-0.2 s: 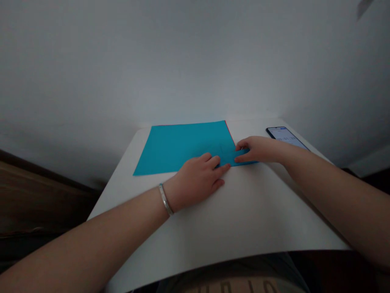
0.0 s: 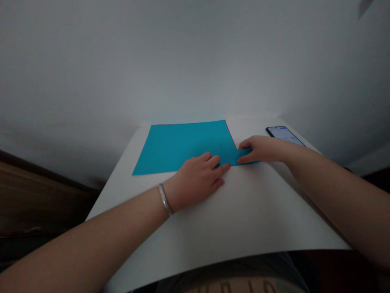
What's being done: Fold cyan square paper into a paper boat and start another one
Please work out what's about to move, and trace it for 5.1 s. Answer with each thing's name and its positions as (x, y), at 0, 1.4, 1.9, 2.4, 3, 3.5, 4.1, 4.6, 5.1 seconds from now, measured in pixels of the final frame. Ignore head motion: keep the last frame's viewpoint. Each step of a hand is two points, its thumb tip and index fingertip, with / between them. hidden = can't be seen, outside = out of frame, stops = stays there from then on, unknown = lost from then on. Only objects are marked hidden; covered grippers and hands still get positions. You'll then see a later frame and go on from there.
folded cyan paper: (227, 155) (225, 155) (225, 155) (225, 155) (225, 155) (224, 155) (222, 153) (217, 150) (217, 151)
left hand: (225, 181)/(230, 167) (226, 179)/(232, 165) (226, 179)/(231, 166) (226, 179)/(231, 165) (225, 179)/(231, 165) (226, 178)/(231, 164) (220, 182)/(217, 166) (222, 179)/(216, 162) (217, 179)/(206, 169)
right hand: (237, 162)/(239, 157) (240, 163)/(252, 160) (245, 163)/(255, 160) (243, 161)/(255, 157) (252, 163)/(258, 159) (241, 156)/(237, 154) (231, 168)/(230, 168) (224, 160)/(217, 159) (224, 160)/(216, 160)

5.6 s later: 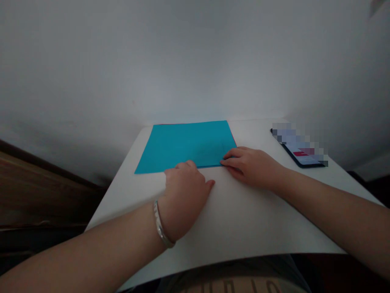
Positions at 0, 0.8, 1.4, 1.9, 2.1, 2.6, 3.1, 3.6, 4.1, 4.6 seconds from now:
folded cyan paper: (221, 155) (222, 161) (230, 161) (226, 158) (225, 158) (221, 156) (225, 162) (228, 162) (228, 162) (233, 154)
left hand: (211, 179)/(192, 179) (216, 180)/(213, 157) (215, 180)/(219, 161) (227, 195)/(232, 170) (227, 194)/(230, 169) (226, 199)/(207, 167) (217, 169)/(218, 155) (212, 169)/(210, 152) (211, 168)/(211, 152) (216, 161)/(215, 160)
right hand: (229, 167)/(221, 166) (227, 181)/(215, 175) (260, 175)/(256, 181) (236, 166)/(228, 160) (235, 166)/(226, 159) (232, 161)/(223, 155) (235, 168)/(227, 159) (244, 168)/(237, 146) (259, 166)/(244, 150) (251, 151)/(246, 150)

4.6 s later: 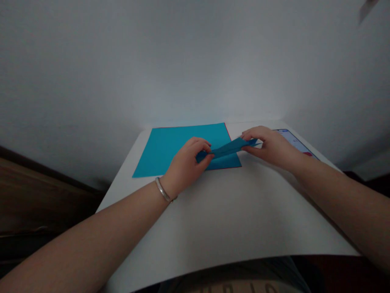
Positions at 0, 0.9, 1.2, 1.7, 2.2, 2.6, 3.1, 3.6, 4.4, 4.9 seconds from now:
folded cyan paper: (227, 149) (225, 151) (225, 151) (225, 150) (224, 153) (223, 148) (224, 151) (222, 152) (219, 151) (219, 151)
left hand: (211, 154)/(210, 154) (212, 165)/(213, 152) (217, 165)/(217, 156) (221, 166)/(221, 159) (215, 171)/(218, 166) (214, 160)/(218, 156) (216, 167)/(215, 167) (213, 170)/(209, 173) (214, 177)/(212, 175) (215, 179)/(212, 175)
right hand: (243, 146)/(239, 145) (250, 142)/(239, 139) (239, 157)/(230, 158) (229, 167)/(226, 167) (234, 165)/(227, 165) (227, 176)/(221, 163) (227, 170)/(226, 171) (225, 167)/(224, 168) (223, 162)/(223, 162) (225, 165)/(218, 167)

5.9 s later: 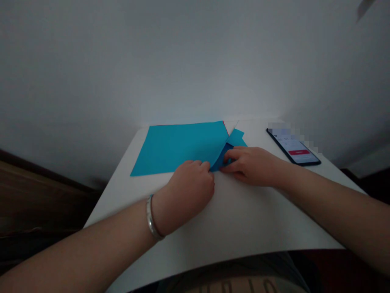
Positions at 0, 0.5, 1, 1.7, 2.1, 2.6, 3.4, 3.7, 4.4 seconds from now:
folded cyan paper: (220, 155) (220, 154) (224, 154) (229, 157) (228, 158) (222, 160) (221, 154) (221, 148) (223, 155)
left hand: (210, 182)/(206, 186) (211, 180)/(207, 185) (212, 178)/(210, 178) (222, 187)/(229, 165) (224, 192)/(224, 169) (222, 185)/(221, 159) (212, 174)/(227, 163) (207, 167)/(222, 159) (222, 173)/(222, 152)
right hand: (231, 171)/(221, 173) (227, 173)/(217, 173) (239, 151)/(233, 146) (248, 147)/(250, 151) (248, 146)/(249, 155) (242, 149)/(244, 158) (237, 142)/(234, 148) (240, 139)/(239, 144) (232, 159)/(228, 141)

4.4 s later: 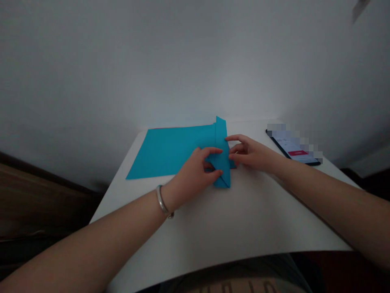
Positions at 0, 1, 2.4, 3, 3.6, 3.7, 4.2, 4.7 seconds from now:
folded cyan paper: (221, 155) (229, 160) (203, 156) stops
left hand: (219, 171)/(220, 152) (217, 168)/(226, 161) (213, 175)/(220, 168) (215, 177)/(225, 168) (219, 177)/(229, 171) stops
right hand: (229, 158)/(225, 142) (228, 155)/(219, 149) (229, 165)/(227, 166) (228, 163)/(229, 163) (236, 163)/(241, 161) (237, 163)/(243, 161) (234, 163)/(242, 160) (239, 163)/(235, 162)

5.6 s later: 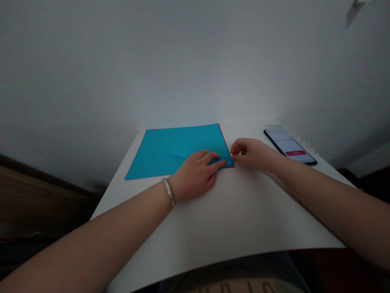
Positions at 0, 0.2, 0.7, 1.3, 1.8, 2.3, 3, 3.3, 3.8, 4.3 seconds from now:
folded cyan paper: (202, 156) (205, 157) (210, 166) (220, 153) (222, 162) (217, 162) (213, 166) (211, 166) (216, 165) (216, 162)
left hand: (217, 173)/(227, 162) (218, 165)/(221, 150) (216, 151)/(218, 149) (196, 131)/(203, 144) (206, 155)/(206, 149) (200, 150)/(195, 140) (190, 154)/(194, 146) (190, 154)/(194, 149) (211, 167)/(214, 157) (211, 171)/(222, 168)
right hand: (233, 158)/(233, 155) (226, 157)/(226, 149) (226, 153)/(222, 154) (239, 148)/(235, 135) (244, 156)/(233, 144) (239, 163)/(228, 149) (239, 165)/(232, 157) (238, 165)/(232, 157) (232, 164)/(231, 154) (229, 160)/(229, 153)

